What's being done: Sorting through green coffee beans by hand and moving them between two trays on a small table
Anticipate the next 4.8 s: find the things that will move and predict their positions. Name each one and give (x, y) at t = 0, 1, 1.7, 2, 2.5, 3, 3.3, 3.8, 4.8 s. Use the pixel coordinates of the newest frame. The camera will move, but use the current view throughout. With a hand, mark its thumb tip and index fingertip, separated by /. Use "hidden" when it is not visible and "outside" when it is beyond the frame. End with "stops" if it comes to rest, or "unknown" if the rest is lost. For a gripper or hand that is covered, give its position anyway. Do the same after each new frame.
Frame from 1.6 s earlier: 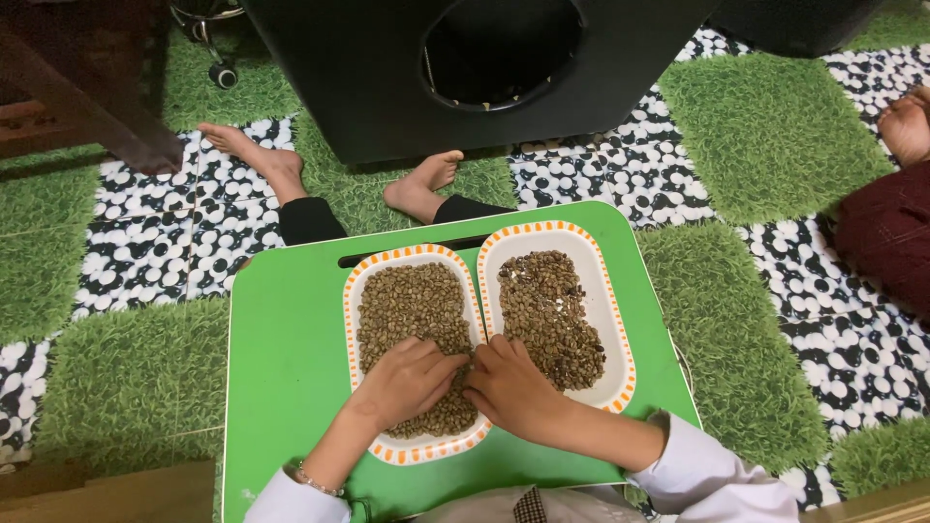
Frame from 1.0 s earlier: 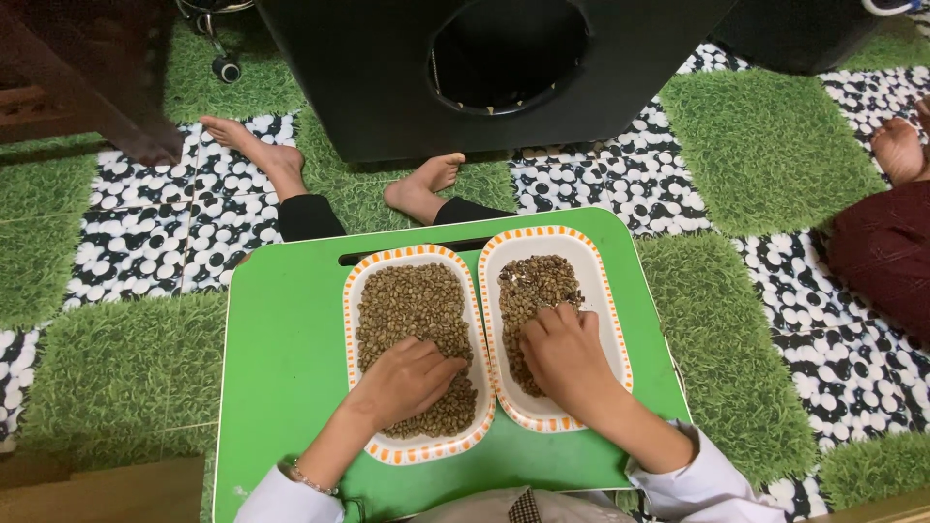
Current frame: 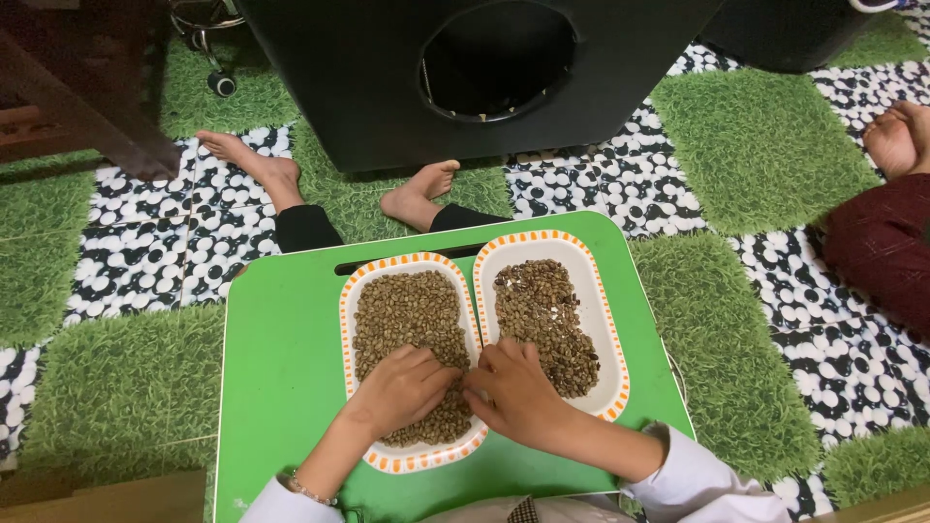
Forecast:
right hand: (467, 393)/(470, 390) (460, 411)/(473, 402) (487, 365)/(505, 336) (465, 405)/(471, 391) (465, 396)/(477, 397) (464, 399)/(473, 395) (469, 394)/(474, 394) (521, 348)/(534, 353) (525, 347)/(518, 335)

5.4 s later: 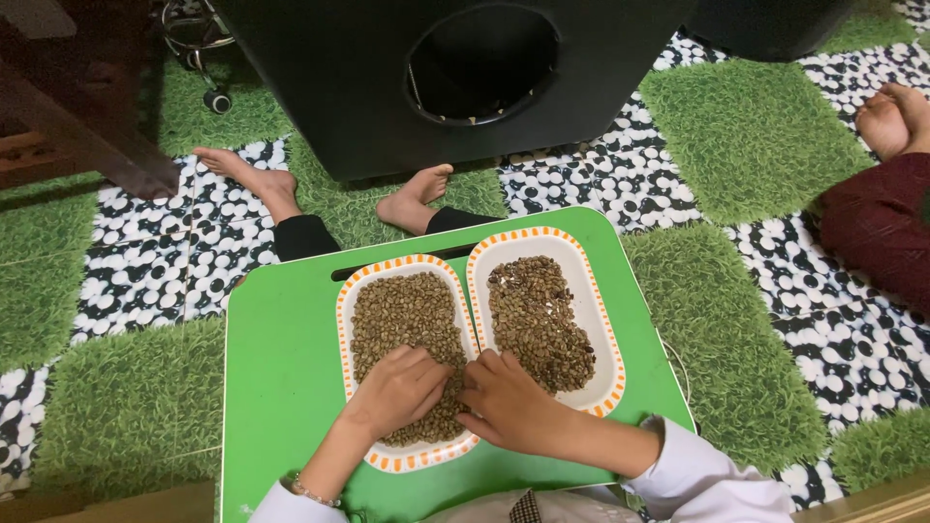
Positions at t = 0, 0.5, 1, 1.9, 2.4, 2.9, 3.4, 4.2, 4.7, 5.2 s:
right hand: (456, 420)/(471, 405) (452, 409)/(468, 406) (509, 343)/(507, 325) (531, 454)/(503, 450) (396, 398)/(370, 393) (466, 392)/(469, 396) (481, 386)/(474, 391) (454, 395)/(472, 397) (480, 377)/(472, 374) (454, 399)/(469, 376)

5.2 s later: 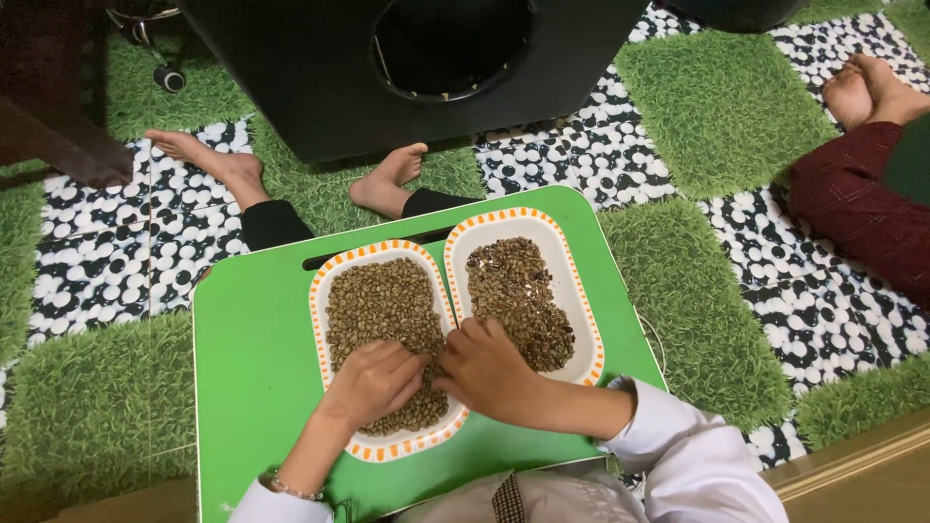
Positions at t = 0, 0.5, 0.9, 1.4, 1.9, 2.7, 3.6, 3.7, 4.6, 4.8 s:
right hand: (435, 384)/(450, 361) (431, 367)/(448, 366) (456, 359)/(453, 354) (472, 339)/(470, 331) (433, 379)/(454, 381) (465, 343)/(480, 339) (466, 353)/(473, 349) (484, 333)/(488, 333) (442, 392)/(456, 374) (438, 387)/(454, 376)

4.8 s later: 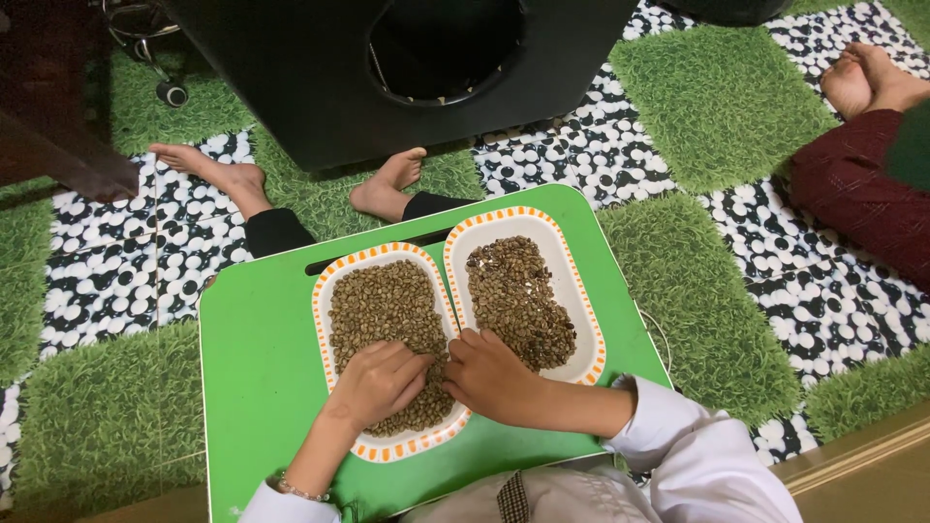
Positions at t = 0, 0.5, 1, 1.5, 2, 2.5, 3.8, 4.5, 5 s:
right hand: (441, 386)/(456, 375) (435, 376)/(452, 370) (494, 323)/(502, 312) (439, 394)/(453, 379) (456, 353)/(468, 351) (461, 351)/(472, 344) (447, 396)/(456, 372) (456, 359)/(464, 354) (458, 354)/(476, 350)

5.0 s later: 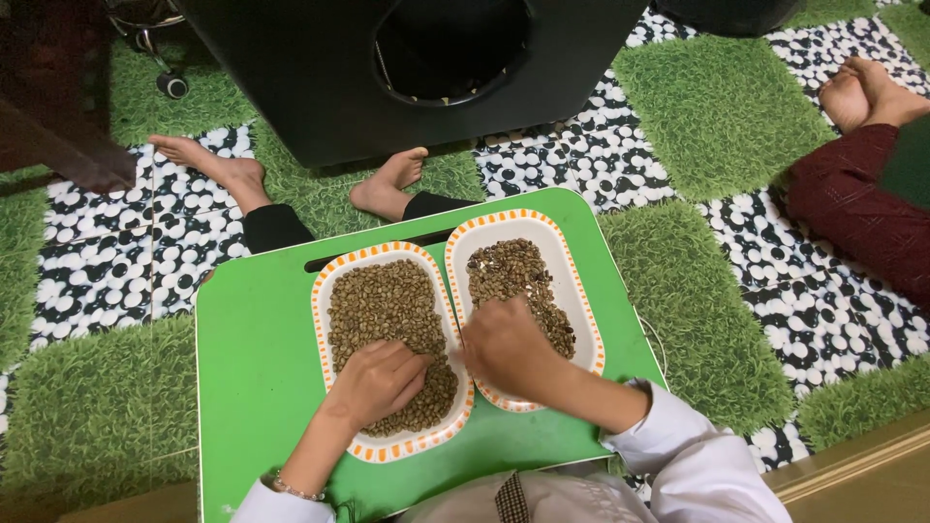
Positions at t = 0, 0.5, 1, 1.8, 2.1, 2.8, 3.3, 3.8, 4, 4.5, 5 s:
right hand: (458, 353)/(476, 350) (434, 388)/(452, 386) (510, 323)/(514, 327) (434, 398)/(452, 387) (434, 396)/(450, 388) (499, 320)/(501, 313) (438, 398)/(450, 389) (436, 376)/(448, 375) (448, 370)/(448, 381) (505, 321)/(508, 330) (513, 320)/(513, 316)

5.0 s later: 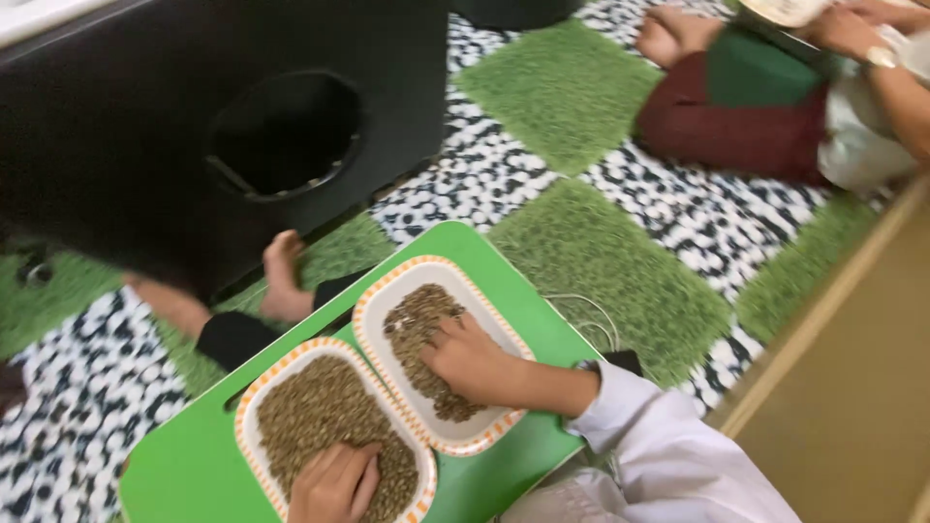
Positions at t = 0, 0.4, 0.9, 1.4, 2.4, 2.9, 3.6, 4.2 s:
left hand: (373, 458)/(377, 448) (361, 447)/(372, 440) (360, 448)/(371, 442) (363, 451)/(366, 444) (369, 458)/(370, 454) (372, 455)/(364, 469) (373, 457)/(375, 449) (374, 453)/(364, 464)
right hand: (440, 365)/(438, 361) (394, 466)/(399, 440) (385, 465)/(399, 451) (421, 377)/(429, 352) (405, 418)/(416, 430) (400, 476)/(395, 453) (428, 378)/(438, 392) (386, 462)/(401, 449)

